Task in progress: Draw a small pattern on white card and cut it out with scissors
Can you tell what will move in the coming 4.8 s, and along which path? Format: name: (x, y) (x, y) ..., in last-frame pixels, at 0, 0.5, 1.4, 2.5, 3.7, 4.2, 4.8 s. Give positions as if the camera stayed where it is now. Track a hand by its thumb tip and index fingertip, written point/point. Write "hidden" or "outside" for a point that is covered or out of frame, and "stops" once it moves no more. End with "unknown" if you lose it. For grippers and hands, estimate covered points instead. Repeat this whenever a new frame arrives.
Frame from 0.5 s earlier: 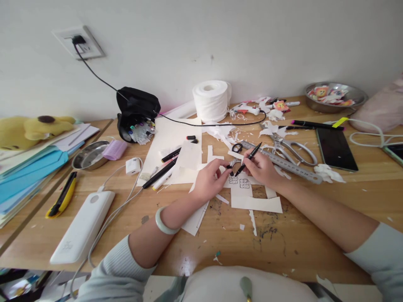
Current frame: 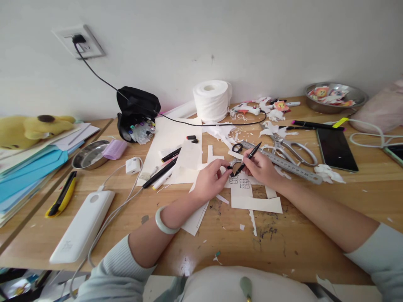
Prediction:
black pen: (249, 158) (247, 158) (247, 158) (257, 151) (254, 151) (258, 152) (248, 160)
black pen cap: (230, 169) (229, 170) (230, 170) (232, 166) (230, 162) (219, 157) (222, 157)
left hand: (229, 171)/(229, 167) (230, 172)/(229, 167) (230, 172)/(229, 168) (227, 165)/(223, 165) (228, 165)/(221, 168) (215, 159)/(211, 161) (218, 158)/(213, 161)
right hand: (241, 159)/(242, 159) (241, 159)/(242, 161) (240, 159)/(242, 162) (254, 144)/(255, 151) (251, 151)/(252, 151) (250, 150)/(254, 154) (239, 161)/(243, 162)

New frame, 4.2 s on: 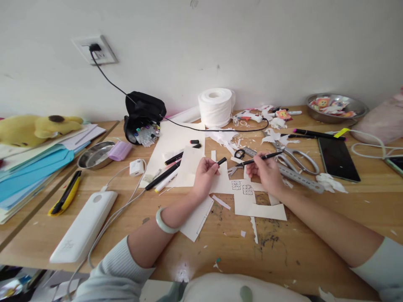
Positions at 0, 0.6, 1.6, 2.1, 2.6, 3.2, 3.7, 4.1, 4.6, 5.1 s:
black pen: (260, 159) (249, 166) (248, 167) (248, 167) (248, 168) (248, 168) (247, 169) (247, 169) (251, 165) (255, 158)
black pen cap: (221, 162) (224, 161) (225, 161) (225, 161) (226, 162) (226, 161) (226, 162) (226, 162) (226, 162) (229, 165)
left hand: (217, 164)/(213, 165) (220, 162)/(215, 165) (221, 163)/(216, 166) (221, 163)/(216, 166) (221, 163)/(217, 166) (222, 163)/(217, 166) (222, 163)/(217, 167) (222, 163)/(217, 167) (223, 164)/(218, 167) (225, 166)/(220, 169)
right hand: (253, 155)/(256, 160) (241, 167)/(245, 168) (241, 169)/(244, 169) (241, 169)/(245, 169) (240, 170)/(244, 170) (240, 170)/(244, 170) (240, 171)/(244, 171) (239, 173)/(243, 173) (244, 166)/(248, 167) (251, 153)/(253, 158)

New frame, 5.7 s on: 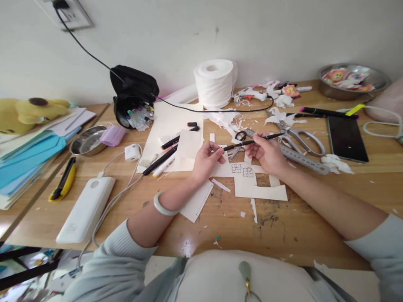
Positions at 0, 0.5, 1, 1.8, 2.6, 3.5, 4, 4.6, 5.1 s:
black pen: (259, 140) (264, 137) (258, 142) (250, 148) (265, 139) (264, 126) (253, 144) (279, 120) (300, 118)
black pen cap: (230, 148) (230, 148) (229, 148) (231, 151) (230, 153) (225, 147) (234, 152) (264, 121) hidden
white card with cut-out holes: (243, 182) (243, 182) (243, 182) (243, 182) (243, 182) (243, 182) (243, 182) (243, 182) (251, 179)
left hand: (223, 149)/(219, 151) (223, 149)/(219, 151) (223, 150)/(219, 152) (226, 154)/(222, 153) (226, 153)/(222, 156) (219, 149)/(217, 151) (225, 156)/(225, 157) (249, 184)/(244, 160) (246, 194)/(246, 189)
right hand: (253, 136)/(256, 139) (254, 137)/(256, 141) (254, 134)/(257, 141) (248, 138)/(251, 143) (250, 145)/(251, 146) (258, 133)/(257, 138) (250, 145)/(247, 149) (276, 130)/(275, 133) (252, 149)/(239, 145)

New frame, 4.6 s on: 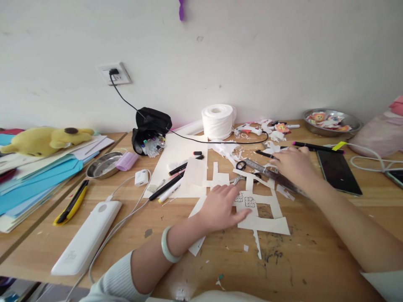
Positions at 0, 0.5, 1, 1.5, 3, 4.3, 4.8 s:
black pen: (269, 156) (281, 158) stops
black-handled scissors: (242, 169) (242, 170) (262, 140) (248, 169) (267, 184) (261, 199) (260, 204)
white card with cut-out holes: (248, 210) (251, 208) (243, 196) (238, 187) (233, 187) stops
left hand: (250, 213)/(244, 188) (248, 224)/(247, 218) (249, 223)/(258, 216) (256, 230)/(266, 224) (232, 183)/(222, 166) (222, 194)/(221, 173) (233, 188)/(222, 165)
right hand: (271, 161)/(271, 163) (251, 177)/(239, 173) (258, 144)/(260, 138) (245, 172)/(243, 170) (255, 188)/(252, 188) (260, 204)/(260, 219) (259, 210)/(263, 225)

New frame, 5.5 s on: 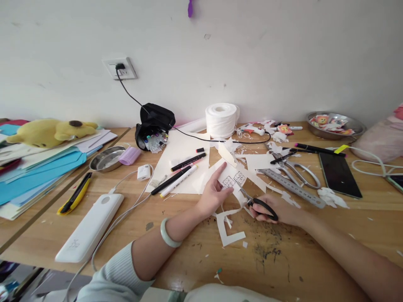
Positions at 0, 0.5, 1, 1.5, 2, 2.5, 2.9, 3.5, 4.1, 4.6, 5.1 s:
black-handled scissors: (252, 201) (251, 199) (251, 199) (251, 197) (254, 198) (255, 208) (255, 209) (254, 210) (252, 210) (255, 204) (262, 209)
white card with cut-out holes: (234, 188) (234, 188) (235, 187) (236, 188) (231, 193) (227, 208) (227, 209) (225, 209) (227, 213) (225, 208) (221, 203)
left hand: (237, 188)/(225, 163) (239, 190)/(229, 164) (240, 190)/(230, 163) (241, 193)/(234, 166) (235, 197)/(238, 171) (230, 212)/(245, 183) (228, 213)/(244, 185) (226, 216)/(244, 188) (228, 219)/(249, 189) (229, 207)/(240, 177) (231, 195)/(234, 184)
right hand: (249, 206)/(257, 218) (247, 202)/(258, 214) (248, 207)/(259, 213) (247, 205)/(258, 212) (255, 202)/(264, 213) (254, 214)/(267, 220) (255, 216)/(266, 224) (257, 218)/(266, 220) (251, 213)/(263, 221) (257, 207)/(266, 215) (265, 211)/(273, 229)

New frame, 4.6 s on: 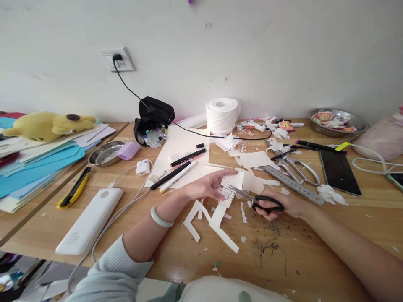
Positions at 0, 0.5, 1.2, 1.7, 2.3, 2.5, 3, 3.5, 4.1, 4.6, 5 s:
black-handled scissors: (254, 200) (261, 205) (260, 211) (268, 194) (268, 187) (267, 193) (267, 183) (258, 193) (247, 205) (247, 202) (246, 201)
white card with cut-out holes: (224, 203) (220, 198) (229, 206) (228, 177) (239, 172) (245, 175) (245, 176) (238, 161) stops
small card piece with drawn pattern: hidden hidden hidden hidden hidden hidden (252, 205) (231, 181) (229, 181) (235, 189) (232, 185)
left hand: (228, 202)/(240, 173) (230, 191)/(233, 180) (236, 199)/(243, 182) (222, 170)/(217, 164) (231, 180)/(227, 173) (238, 186)/(232, 180) (249, 197)/(242, 203) (227, 176)/(224, 182) (226, 176)/(219, 182) (236, 182)/(225, 188) (231, 178)/(222, 185)
right hand: (257, 202)/(265, 211) (264, 207)/(271, 224) (259, 217)/(272, 229) (286, 198)/(271, 221) (249, 192)/(247, 192) (244, 198)/(245, 199) (252, 193)/(257, 189) unknown

